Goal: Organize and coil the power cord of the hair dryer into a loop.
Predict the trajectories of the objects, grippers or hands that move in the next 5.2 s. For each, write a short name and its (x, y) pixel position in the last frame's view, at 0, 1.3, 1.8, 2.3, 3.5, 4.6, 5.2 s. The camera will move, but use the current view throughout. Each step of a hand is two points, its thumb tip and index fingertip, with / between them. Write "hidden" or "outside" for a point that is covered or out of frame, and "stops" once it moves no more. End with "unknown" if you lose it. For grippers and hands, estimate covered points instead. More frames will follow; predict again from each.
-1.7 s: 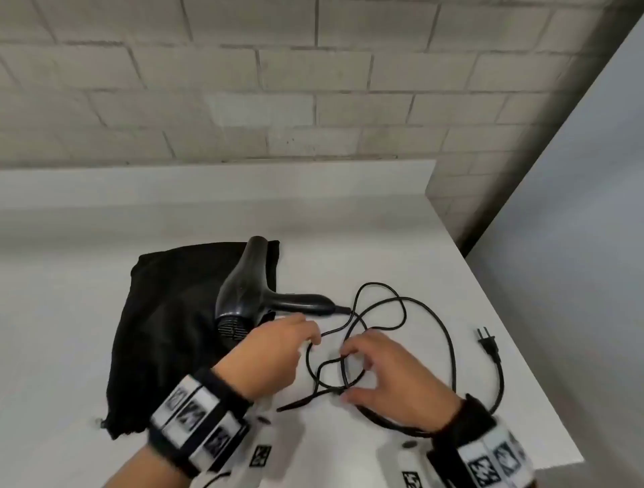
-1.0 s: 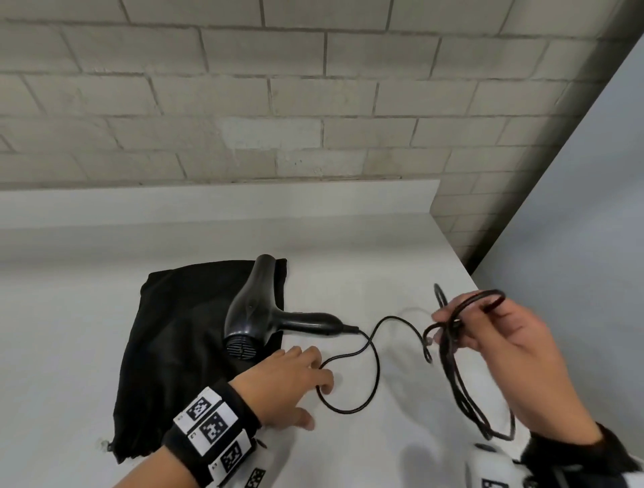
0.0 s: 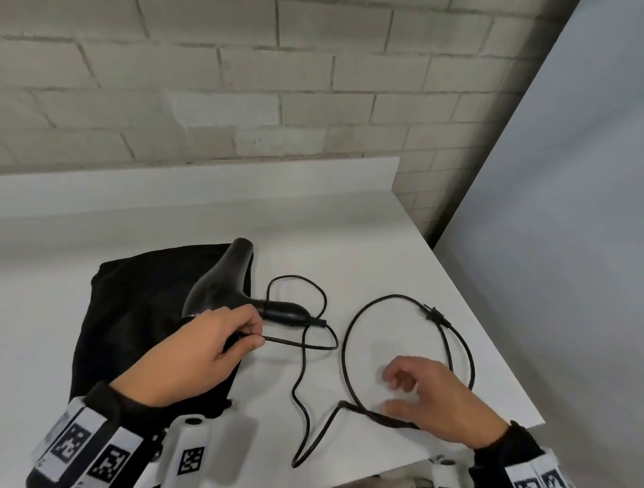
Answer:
black power cord: (342, 362) (351, 329) (319, 359) (348, 369) (338, 317) (359, 311) (329, 154)
left hand: (265, 344)/(261, 348) (321, 320)/(326, 334) (149, 248)/(163, 246) (331, 261)/(344, 263) (314, 195)/(323, 232) (328, 322)/(333, 317) (263, 166)/(252, 168)
right hand: (381, 411)/(383, 386) (422, 303)/(415, 299) (454, 340)/(446, 335) (387, 313)/(361, 324) (442, 301)/(436, 279) (471, 239)/(464, 234) (352, 285)/(347, 277)

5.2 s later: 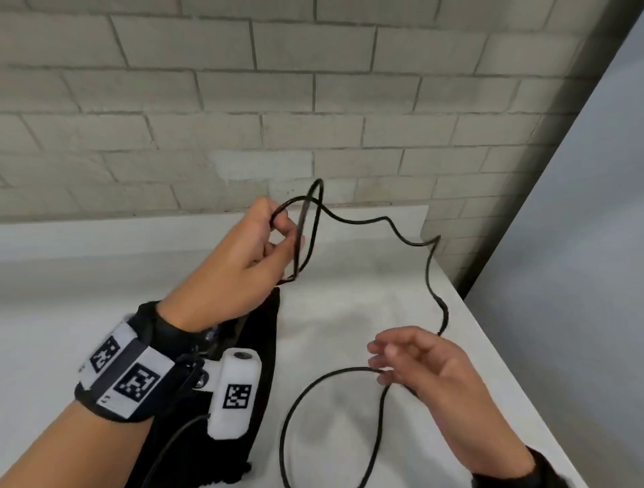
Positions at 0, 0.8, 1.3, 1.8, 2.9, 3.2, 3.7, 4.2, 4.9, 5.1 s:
black hair dryer: (231, 330) (231, 330) (231, 330) (214, 339) (198, 344) (222, 391) (224, 416) (227, 405) (231, 426) (225, 431)
black power cord: (362, 223) (331, 263) (412, 260) (326, 223) (322, 141) (292, 180) (297, 350) (320, 373) (316, 321) (305, 276)
left hand: (300, 234)/(289, 237) (306, 157)/(362, 135) (411, 370)/(401, 348) (192, 215)/(237, 216) (294, 345)/(283, 378) (206, 266)/(216, 314) (162, 239)/(186, 285) (220, 241)/(256, 268) (285, 265)/(314, 299) (266, 274)/(310, 306)
right hand: (384, 354)/(378, 344) (349, 223)/(333, 198) (432, 121)/(419, 118) (437, 252)/(438, 255) (382, 135)/(364, 168) (364, 210)/(352, 232) (315, 385)/(304, 391) (350, 375)/(346, 382) (342, 317)/(313, 325) (331, 274)/(310, 289)

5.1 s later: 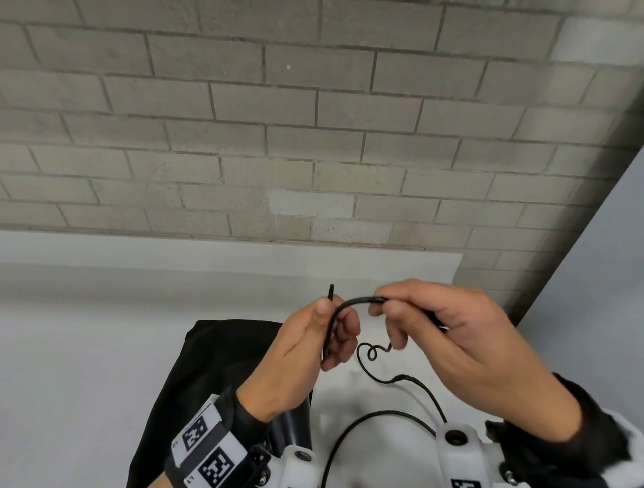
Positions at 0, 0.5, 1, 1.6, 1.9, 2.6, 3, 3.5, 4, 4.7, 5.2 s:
black hair dryer: (292, 425) (291, 422) (294, 415) (295, 413) (295, 418) (290, 412) (292, 407) (296, 404) (307, 413) stops
black power cord: (360, 304) (345, 295) (343, 292) (349, 305) (351, 304) (333, 303) (328, 299) (321, 297) (328, 307) (355, 321) (353, 319)
left hand: (329, 298)/(356, 334) (320, 293)/(334, 333) (327, 302)/(335, 343) (347, 311)/(346, 349) (335, 306)/(320, 353) (285, 279)/(283, 317) (277, 275)/(278, 305) (285, 273)/(301, 304) (323, 298)/(340, 319) (334, 297)/(336, 335) (331, 289)/(338, 336)
right hand: (387, 303)/(369, 315) (358, 303)/(346, 315) (360, 303)/(344, 308) (376, 309)/(366, 309) (358, 301)/(344, 281) (378, 329)/(383, 326) (434, 330)/(428, 349) (370, 360)/(381, 383) (348, 379)/(340, 380) (366, 321)/(369, 286) (364, 304)/(359, 317)

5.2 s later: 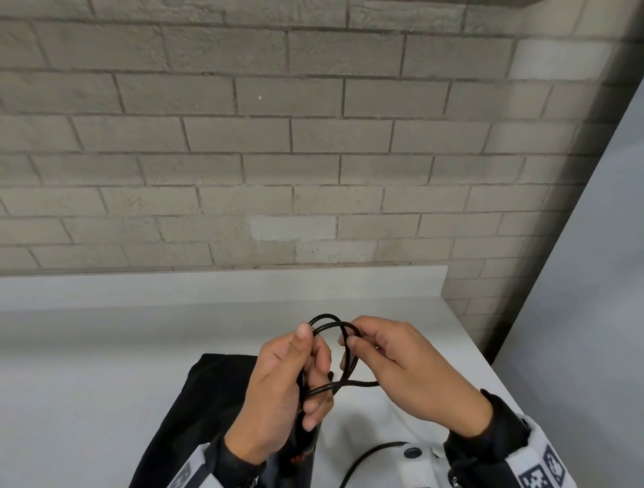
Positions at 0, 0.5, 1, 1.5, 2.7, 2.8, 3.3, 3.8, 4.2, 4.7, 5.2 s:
black hair dryer: (296, 466) (299, 468) (300, 469) (298, 465) (300, 462) (302, 464) (300, 460) (280, 449) (285, 450) (303, 462) (306, 479)
black power cord: (337, 354) (344, 361) (349, 367) (349, 370) (346, 356) (349, 358) (328, 350) (287, 336) (306, 335) (323, 343) (326, 350)
left hand: (309, 329)/(323, 374) (329, 339)/(331, 391) (327, 337)/(321, 386) (318, 331)/(319, 374) (310, 325)/(301, 370) (324, 332)/(310, 375) (292, 319)/(296, 370) (236, 306)/(244, 354) (259, 307)/(268, 352) (287, 321)/(327, 314) (318, 333)/(340, 317)
right hand: (349, 336)/(345, 349) (352, 336)/(347, 354) (345, 348)/(348, 354) (354, 349)/(359, 364) (415, 343)/(403, 342) (414, 331)/(407, 331) (359, 347)/(364, 369) (395, 384)/(400, 408) (415, 371)/(414, 387) (332, 437)/(326, 440) (344, 428)/(337, 425)

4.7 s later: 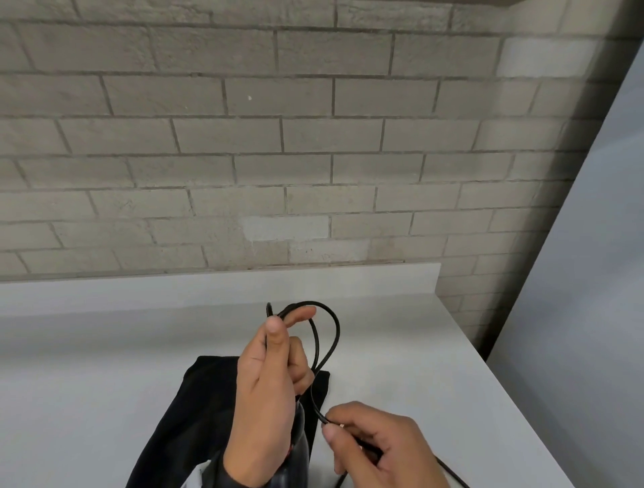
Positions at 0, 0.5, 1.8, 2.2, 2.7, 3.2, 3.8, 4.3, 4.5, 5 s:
black hair dryer: (295, 461) (298, 478) (289, 460) (295, 458) (298, 465) (296, 472) (301, 477) stops
black power cord: (315, 342) (317, 349) (344, 373) (347, 376) (343, 379) (347, 390) (349, 392) (365, 399) (368, 404) (349, 387)
left hand: (277, 321)/(319, 313) (309, 332)/(331, 315) (326, 318)/(319, 357) (326, 325)/(320, 358) (330, 380)/(331, 376) (324, 359)/(326, 391) (328, 345)/(323, 395) (357, 374)/(336, 409) (355, 377)/(337, 413) (323, 355)/(331, 388)
right hand: (324, 436)/(319, 438) (335, 426)/(329, 424) (356, 361)/(341, 362) (349, 352)/(368, 375) (352, 342)/(374, 370) (349, 369)/(356, 391) (365, 360)/(347, 346) (379, 338)/(375, 338) (362, 337)/(353, 335) (355, 394)/(352, 392)

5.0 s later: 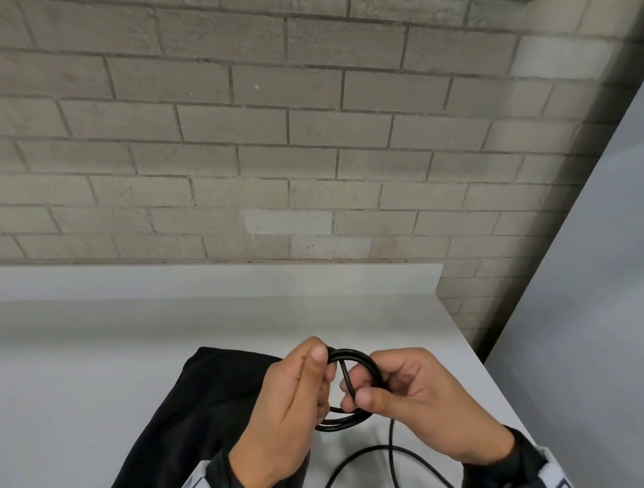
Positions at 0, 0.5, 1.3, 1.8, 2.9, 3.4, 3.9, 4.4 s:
black hair dryer: (299, 475) (296, 479) (259, 436) hidden hidden hidden (281, 461) (293, 470)
black power cord: (349, 387) (347, 383) (358, 380) (354, 384) (360, 375) (349, 375) (327, 355) (343, 371)
left hand: (324, 354)/(330, 388) (322, 339)/(333, 367) (337, 354)/(344, 365) (353, 362)/(354, 369) (350, 344)/(350, 374) (342, 336)/(337, 366) (312, 317)/(319, 343) (337, 342)/(332, 365)
right hand: (354, 395)/(352, 393) (340, 408)/(364, 358) (384, 380)/(360, 400) (375, 422)/(358, 379) (362, 381)/(365, 373) (435, 395)/(408, 400) (447, 456)/(397, 456) outside

